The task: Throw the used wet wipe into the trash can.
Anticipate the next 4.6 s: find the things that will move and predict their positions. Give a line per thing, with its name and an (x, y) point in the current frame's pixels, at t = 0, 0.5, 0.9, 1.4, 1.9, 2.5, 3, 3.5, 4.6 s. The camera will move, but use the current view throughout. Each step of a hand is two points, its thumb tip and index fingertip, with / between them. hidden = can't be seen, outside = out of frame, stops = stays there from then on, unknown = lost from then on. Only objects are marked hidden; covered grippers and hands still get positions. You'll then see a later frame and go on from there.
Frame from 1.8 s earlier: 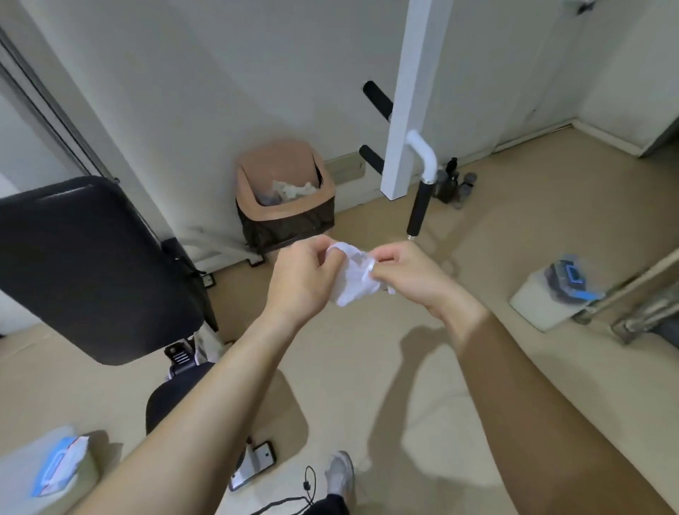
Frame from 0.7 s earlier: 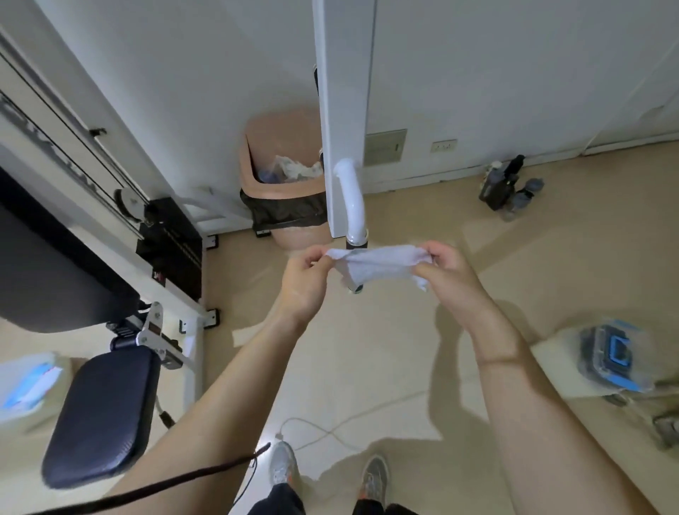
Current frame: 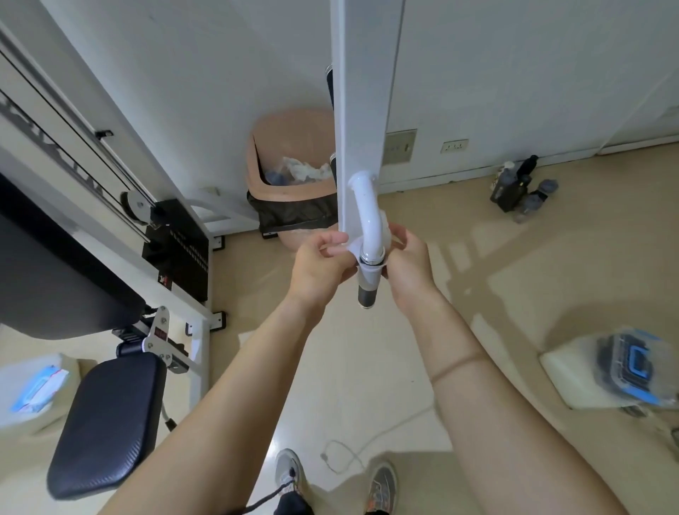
white wet wipe: (368, 260) (349, 260) (368, 267) (367, 276) (365, 283) (380, 262) (366, 271) (287, 284) (276, 168)
left hand: (360, 256)/(346, 244) (345, 271)/(339, 267) (348, 300)/(381, 289) (373, 225)/(352, 230) (390, 224)/(359, 233) (393, 233)/(363, 238) (391, 230)/(364, 236) (283, 293)/(269, 276) (288, 141)/(288, 134)
right hand: (368, 250)/(371, 232) (393, 247)/(360, 251) (351, 296)/(356, 264) (329, 278)/(349, 289) (346, 280)/(361, 286) (351, 256)/(363, 265) (353, 267)/(363, 279) (290, 251)/(271, 268) (276, 166)/(282, 164)

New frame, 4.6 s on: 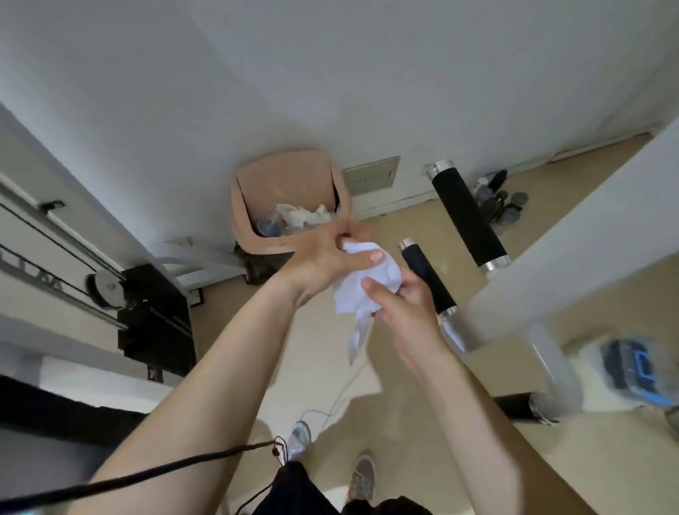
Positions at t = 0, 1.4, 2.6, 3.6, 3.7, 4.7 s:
white wet wipe: (364, 285) (409, 249) (448, 279) (454, 283) (445, 265) (448, 266)
left hand: (383, 254)/(372, 239) (412, 229)/(438, 253) (473, 272)/(462, 275) (466, 266)/(454, 266) (450, 244)/(438, 246) (470, 271)/(456, 291)
right hand: (365, 283)/(365, 275) (419, 246)/(423, 246) (500, 269)/(600, 280) (504, 274)/(606, 287) (499, 276)/(605, 288) (509, 271)/(615, 283)

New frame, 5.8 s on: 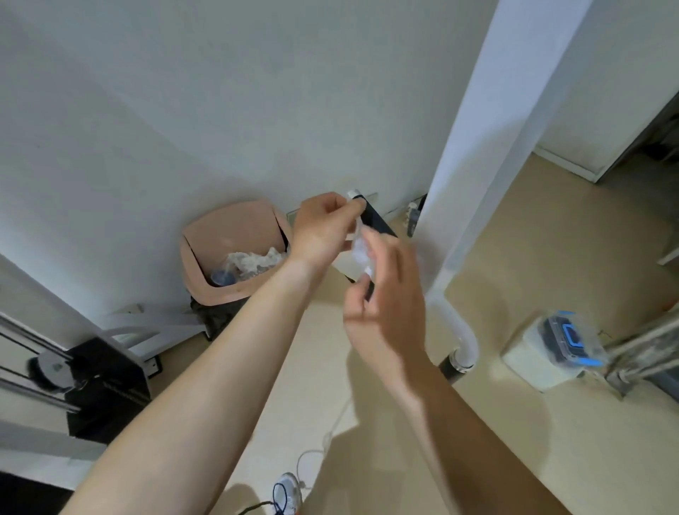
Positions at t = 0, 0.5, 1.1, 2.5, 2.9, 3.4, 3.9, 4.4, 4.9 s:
white wet wipe: (362, 251) (339, 214) (371, 199) (374, 224) (363, 223) (368, 223) (366, 205) (367, 202) (383, 189)
left hand: (364, 202)/(350, 220) (330, 192)/(344, 204) (371, 236)/(375, 229) (382, 195)/(378, 207) (358, 175)/(363, 190) (418, 236)/(418, 249) (347, 191)/(383, 213) (374, 206)/(378, 201) (370, 201)/(378, 197)
right hand: (367, 279)/(369, 226) (345, 218)/(345, 194) (397, 188)/(391, 184) (407, 266)/(464, 254) (402, 238)/(441, 242) (406, 230)/(453, 236) (413, 225)/(458, 230) (416, 226)/(461, 232) (419, 223)/(464, 233)

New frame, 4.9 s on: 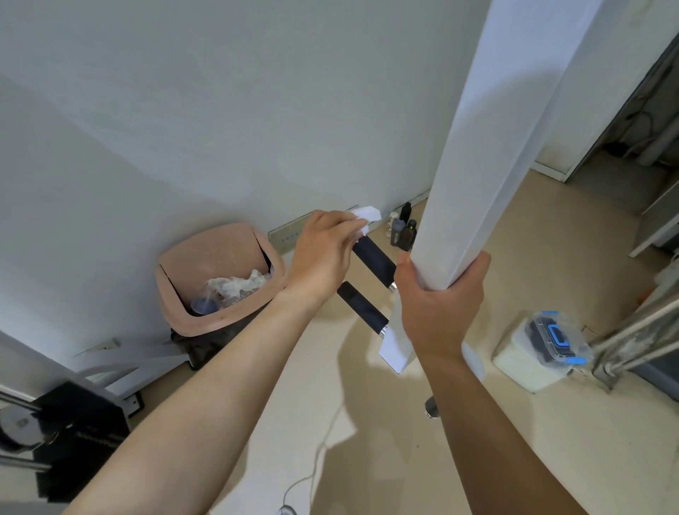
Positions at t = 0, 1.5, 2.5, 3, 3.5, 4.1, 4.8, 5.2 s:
white wet wipe: (363, 218) (363, 240) (372, 262) (365, 245) (368, 244) (479, 318) (394, 246) (364, 231)
left hand: (351, 231)/(359, 226) (363, 236)/(366, 236) (374, 278)/(378, 269) (356, 251)/(361, 260) (352, 245)/(369, 252) (468, 314)/(473, 337) (454, 285)/(452, 300) (456, 255)/(476, 292)
right hand: (402, 256)/(449, 265) (413, 248)/(460, 251) (412, 249)/(458, 255) (411, 247)/(458, 248) (415, 251)/(460, 250) (498, 315)/(489, 287) (397, 236)/(392, 232) (369, 224)/(357, 222)

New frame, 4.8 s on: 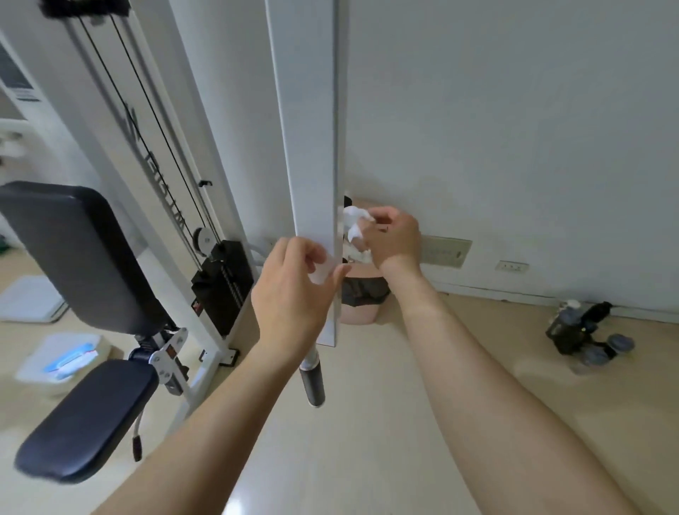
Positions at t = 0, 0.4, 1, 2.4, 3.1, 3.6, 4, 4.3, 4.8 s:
white wet wipe: (356, 225) (362, 212) (329, 217) (306, 224) (313, 216) (324, 220) (329, 246) (332, 217) (341, 223)
left hand: (345, 264)/(319, 262) (356, 239)/(337, 269) (329, 235)/(318, 260) (312, 232)/(294, 257) (310, 234)/(293, 258) (305, 236)/(292, 260) (308, 237)/(293, 260) (314, 235)/(296, 258) (318, 238)/(302, 260)
right hand: (363, 219)/(363, 214) (370, 208)/(361, 202) (335, 219)/(332, 223) (311, 239)/(307, 241) (323, 213)/(321, 215) (328, 224)/(327, 225) (309, 260)/(304, 251) (320, 211)/(324, 207) (340, 220)/(342, 217)

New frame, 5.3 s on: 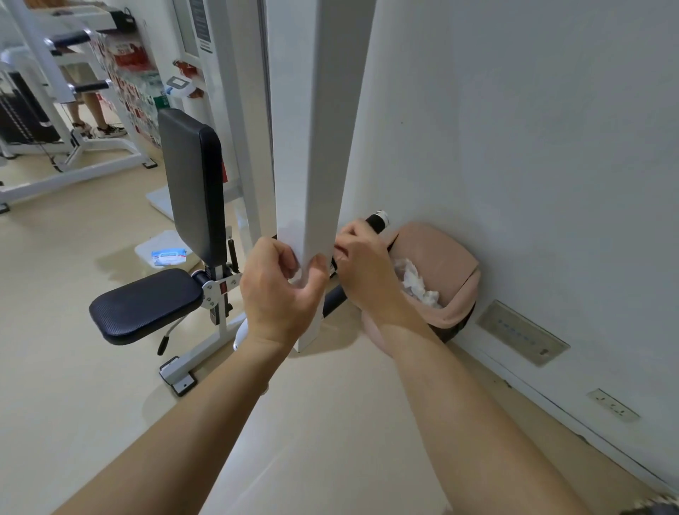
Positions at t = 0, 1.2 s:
left hand: (317, 254)/(290, 266) (494, 324)/(486, 319)
right hand: (335, 246)/(335, 261) (501, 317)/(497, 312)

